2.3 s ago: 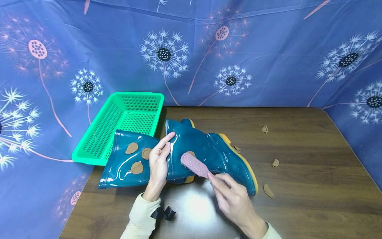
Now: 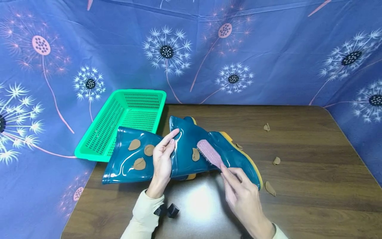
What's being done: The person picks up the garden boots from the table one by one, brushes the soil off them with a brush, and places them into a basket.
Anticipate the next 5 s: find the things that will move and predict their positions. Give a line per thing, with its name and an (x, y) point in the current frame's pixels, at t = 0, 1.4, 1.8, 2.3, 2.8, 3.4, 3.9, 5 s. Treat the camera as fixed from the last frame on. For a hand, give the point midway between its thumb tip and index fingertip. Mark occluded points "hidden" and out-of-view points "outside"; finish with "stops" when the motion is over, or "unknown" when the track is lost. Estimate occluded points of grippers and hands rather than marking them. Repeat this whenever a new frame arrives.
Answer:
teal rubber boot with yellow sole: (203, 155) (205, 152) (206, 153) (208, 152) (217, 148) (221, 148) (221, 145) (247, 139)
pink scrubbing brush: (212, 155) (227, 151) (232, 153) (245, 158) (277, 153) (286, 154) (298, 156) (297, 157)
left hand: (178, 134) (179, 134) (181, 133) (186, 126) (205, 111) (227, 98) (225, 100) (250, 105)
right hand: (224, 173) (235, 167) (245, 169) (260, 169) (289, 165) (299, 168) (315, 171) (314, 172)

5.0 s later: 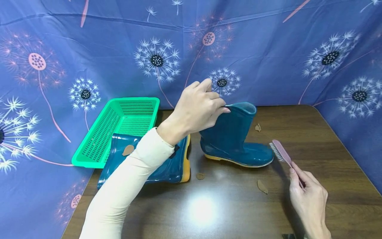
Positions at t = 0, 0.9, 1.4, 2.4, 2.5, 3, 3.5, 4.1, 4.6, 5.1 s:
teal rubber boot with yellow sole: (230, 138) (211, 153) (217, 158) (208, 148) (205, 146) (200, 139) (190, 134) (169, 123) (146, 112) (118, 99)
left hand: (230, 106) (225, 113) (225, 131) (211, 116) (210, 113) (204, 102) (192, 95) (166, 79) (137, 65) (103, 45)
right hand: (299, 168) (299, 168) (299, 167) (296, 169) (296, 169) (294, 168) (293, 169) (293, 167) (294, 168) (292, 167)

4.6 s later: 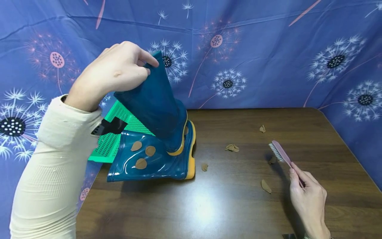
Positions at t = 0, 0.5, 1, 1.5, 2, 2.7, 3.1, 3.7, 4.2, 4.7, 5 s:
teal rubber boot with yellow sole: (158, 108) (131, 96) (104, 91) (97, 96) (104, 117) (109, 123) (106, 120) (101, 119) stops
teal rubber boot with yellow sole and mud patches: (156, 161) (156, 161) (156, 161) (156, 161) (156, 161) (156, 161) (156, 161) (156, 161) (158, 157) (169, 151) (174, 147)
pink scrubbing brush: (284, 155) (280, 153) (281, 154) (282, 155) (280, 155) (279, 156) (279, 156) (278, 156) (278, 157) (270, 153) (257, 147)
left hand: (150, 64) (120, 46) (79, 39) (73, 60) (85, 90) (89, 101) (99, 112) (122, 141) (128, 140) (142, 137) (151, 129)
right hand: (299, 168) (296, 166) (297, 166) (298, 167) (296, 167) (294, 168) (294, 167) (294, 168) (294, 168) (285, 166) (271, 159)

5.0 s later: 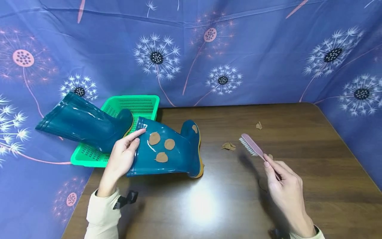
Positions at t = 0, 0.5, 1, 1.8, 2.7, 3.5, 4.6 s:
teal rubber boot with yellow sole and mud patches: (169, 150) (180, 144) (189, 138) (179, 145) stops
pink scrubbing brush: (255, 147) (225, 135) (235, 127) (209, 126) (213, 121) (211, 124) (216, 123)
left hand: (143, 133) (171, 117) (174, 115) (152, 126) stops
right hand: (270, 160) (240, 145) (249, 139) (220, 132) (221, 131) (222, 132) (225, 132)

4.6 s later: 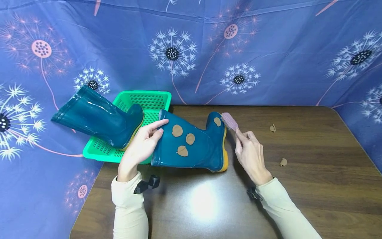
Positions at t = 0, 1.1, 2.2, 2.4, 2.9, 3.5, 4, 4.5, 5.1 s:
pink scrubbing brush: (231, 123) (224, 125) (226, 124) (222, 126) (234, 122) (220, 126) (233, 123) (222, 124) (231, 126)

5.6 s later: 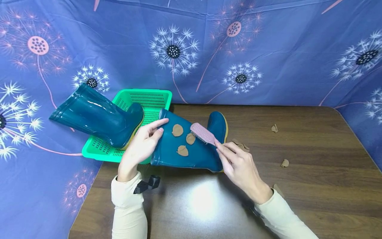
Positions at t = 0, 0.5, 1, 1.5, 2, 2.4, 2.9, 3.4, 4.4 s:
pink scrubbing brush: (205, 135) (207, 137) (206, 137) (200, 145) (206, 139) (198, 145) (209, 140) (199, 146) (200, 145)
right hand: (221, 147) (219, 152) (219, 153) (217, 156) stops

